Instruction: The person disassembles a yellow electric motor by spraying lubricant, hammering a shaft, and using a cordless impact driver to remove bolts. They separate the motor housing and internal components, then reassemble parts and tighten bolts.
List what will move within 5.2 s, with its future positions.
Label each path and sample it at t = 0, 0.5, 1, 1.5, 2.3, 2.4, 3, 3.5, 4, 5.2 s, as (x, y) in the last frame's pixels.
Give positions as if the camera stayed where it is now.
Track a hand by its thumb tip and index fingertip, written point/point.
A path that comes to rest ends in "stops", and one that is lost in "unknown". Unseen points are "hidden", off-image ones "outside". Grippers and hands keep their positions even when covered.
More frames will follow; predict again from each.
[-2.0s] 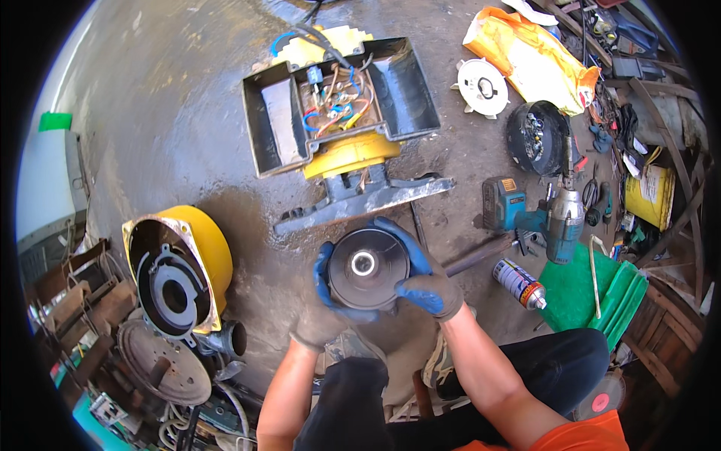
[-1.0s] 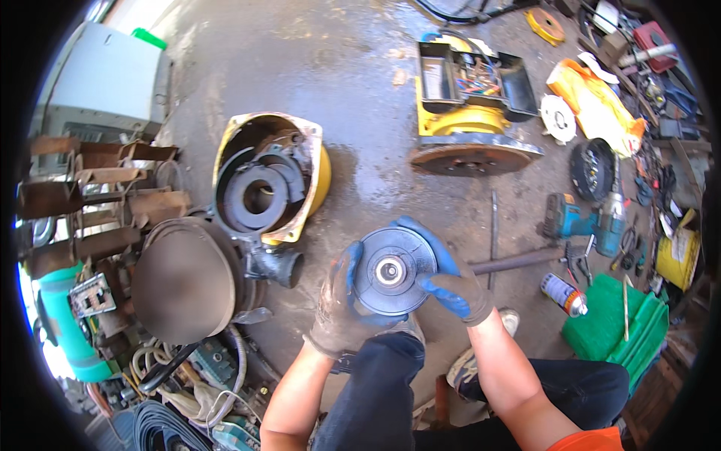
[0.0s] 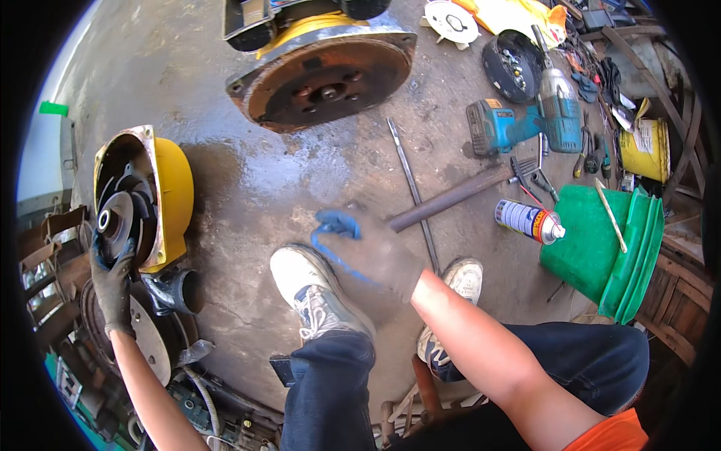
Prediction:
left hand: (125, 253)/(106, 231) (122, 257)/(113, 241) (154, 225)/(132, 191) (158, 153)/(155, 131) outside outside outside outside outside outside
right hand: (319, 239)/(327, 219) (390, 163)/(386, 155) (437, 52)/(428, 52) (394, 31)/(394, 40) (417, 158)/(416, 156) (411, 172)/(412, 169) (397, 187)/(395, 184) (385, 191)/(387, 186) (373, 185)/(372, 183) (362, 196)/(366, 193)

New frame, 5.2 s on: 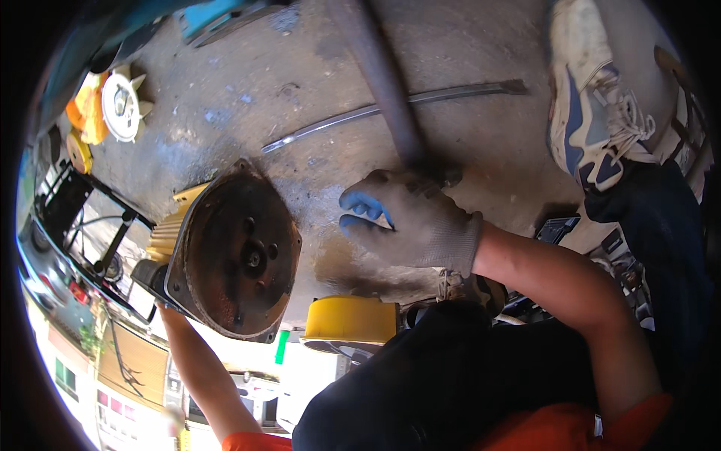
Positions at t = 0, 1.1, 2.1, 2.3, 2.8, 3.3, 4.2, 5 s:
teal cordless impact driver: (146, 23) (146, 23) (146, 23) (146, 23) (146, 23) (146, 23) (146, 23) outside
left hand: (173, 256)/(175, 248) (177, 246)/(181, 239) (401, 375)/(391, 374) (411, 381)/(401, 379) (361, 372)/(361, 369) (361, 354)/(362, 356) (354, 365)/(358, 364) (414, 317)/(390, 298)
right hand: (353, 228)/(355, 202) (369, 204)/(369, 182) (387, 145)/(392, 137) (400, 149)/(400, 137) (362, 137)/(370, 138) (373, 147)/(380, 145) (363, 190)/(369, 181) (190, 28)/outside

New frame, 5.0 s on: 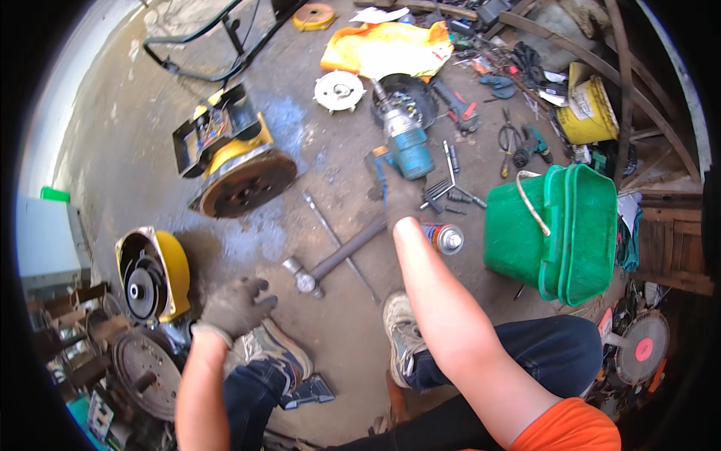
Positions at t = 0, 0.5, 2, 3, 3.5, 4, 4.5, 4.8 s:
teal cordless impact driver: (402, 149) (383, 154) (410, 304) (295, 298) (276, 292) (274, 273) (258, 268) (270, 273)
slim steel driver bit: (380, 92) (338, 80) (408, 167) stops
steel deep socket: (458, 198) (458, 198) hidden (227, 252) (230, 251) (249, 211) (237, 207) (242, 210)
left hand: (271, 301)/(260, 287) (281, 286)/(279, 280) (457, 201)/(455, 197) (214, 248)/(237, 243) (232, 250)/(249, 252) (258, 219)/(263, 221) (249, 212)/(250, 218) (250, 213)/(254, 215)
right hand: (383, 161)/(409, 163) (360, 160)/(373, 149) (372, 315)/(380, 300) (279, 319)/(277, 292) (275, 314)/(272, 291) (265, 280)/(260, 278) (246, 275)/(238, 272) (248, 289)/(248, 270)

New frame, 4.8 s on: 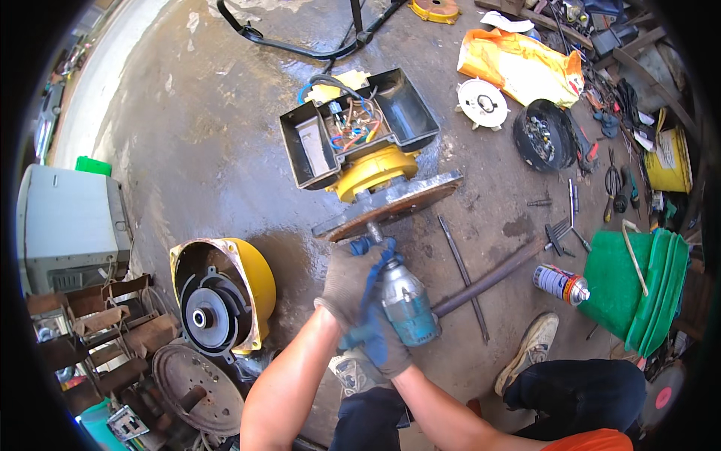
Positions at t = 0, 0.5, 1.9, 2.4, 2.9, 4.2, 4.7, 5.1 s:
teal cordless impact driver: (398, 312) (389, 321) (378, 315) (376, 314) (455, 360) (501, 354) (429, 332) (429, 318)
steel deep socket: (376, 237) (375, 242) (356, 231) (353, 229) (454, 210) (535, 230) stops
steel deep socket: (576, 200) (576, 200) (576, 200) (576, 200) (576, 200) (481, 266) (381, 263) (386, 247)
left hand: (389, 244)/(393, 245) (388, 248)/(385, 250) (377, 240)/(379, 241) (381, 249)/(376, 251) (471, 228)/(463, 235) (487, 246)/(472, 216) (355, 242)/(375, 238) (369, 236)/(391, 228)
right hand: (355, 321)/(353, 297) (353, 319)/(342, 304) (356, 318)/(346, 315) (340, 331)/(335, 318) (431, 359)/(431, 338) (482, 339)/(481, 309) (400, 334)/(411, 305) (402, 330)/(410, 303)

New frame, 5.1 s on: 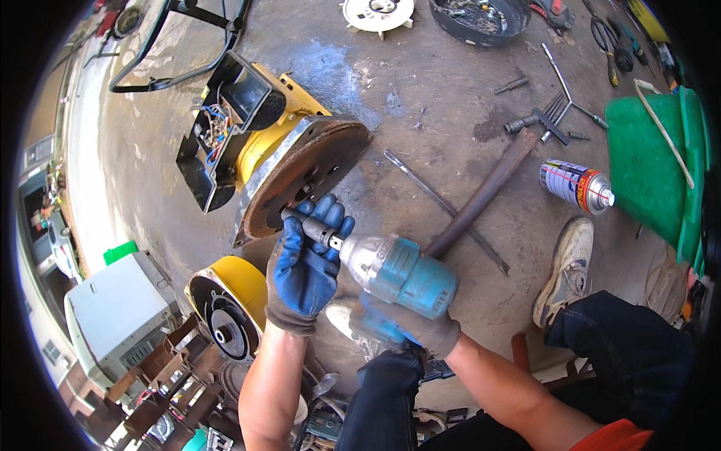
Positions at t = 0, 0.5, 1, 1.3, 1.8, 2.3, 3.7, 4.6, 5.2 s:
teal cordless impact driver: (394, 282) (390, 273) (381, 267) (378, 268) (377, 269) (376, 279) (366, 271) (380, 277) (394, 273)
steel deep socket: (309, 227) (333, 191) (326, 187) (325, 189) (325, 189) (326, 191) (325, 188) (334, 194) (367, 194)
left hand: (285, 224)/(308, 204) (326, 192)/(347, 182) (329, 186)/(338, 184) (325, 185)/(335, 179) (324, 185)/(338, 179) (319, 185)/(336, 183) (334, 184)/(350, 191) (326, 190)/(346, 189) (319, 212)/(329, 203)
right hand: (367, 303)/(365, 272) (374, 276)/(358, 263) (361, 271)/(342, 259) (351, 276)/(338, 264) (352, 274)/(336, 265) (366, 274)/(336, 271) (347, 276)/(328, 269) (362, 279)/(341, 271) (383, 266)/(357, 262)

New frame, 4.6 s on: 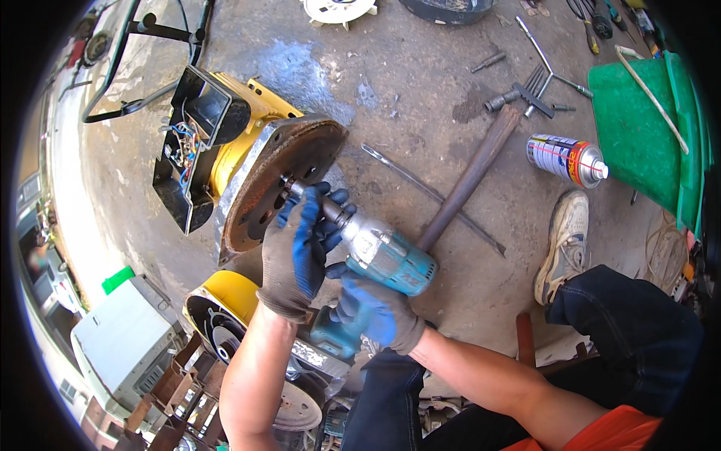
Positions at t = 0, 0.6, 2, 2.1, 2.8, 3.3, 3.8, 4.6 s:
teal cordless impact driver: (372, 276) (386, 270) (359, 266) (363, 267) (379, 265) (407, 282) (397, 289) (351, 286)
steel deep socket: (313, 197) (349, 192) (327, 182) (327, 185) (336, 188) (372, 200) (350, 213) (315, 210)
small steel bolt: hidden hidden hidden hidden hidden hidden (307, 245) (258, 282)
left hand: (305, 195)/(325, 190) (300, 218)/(310, 207) (210, 208)/(212, 186) (211, 209)/(212, 187) (311, 211)/(328, 202) (318, 173)/(331, 169) (312, 260)/(323, 256) (262, 300)/(278, 295)
right hand: (354, 280)/(331, 274) (373, 264)/(347, 263) (347, 251)/(329, 252) (351, 252)/(331, 253) (372, 256)/(348, 257) (404, 265)/(383, 264) (391, 277)/(368, 276) (343, 267)/(326, 266)

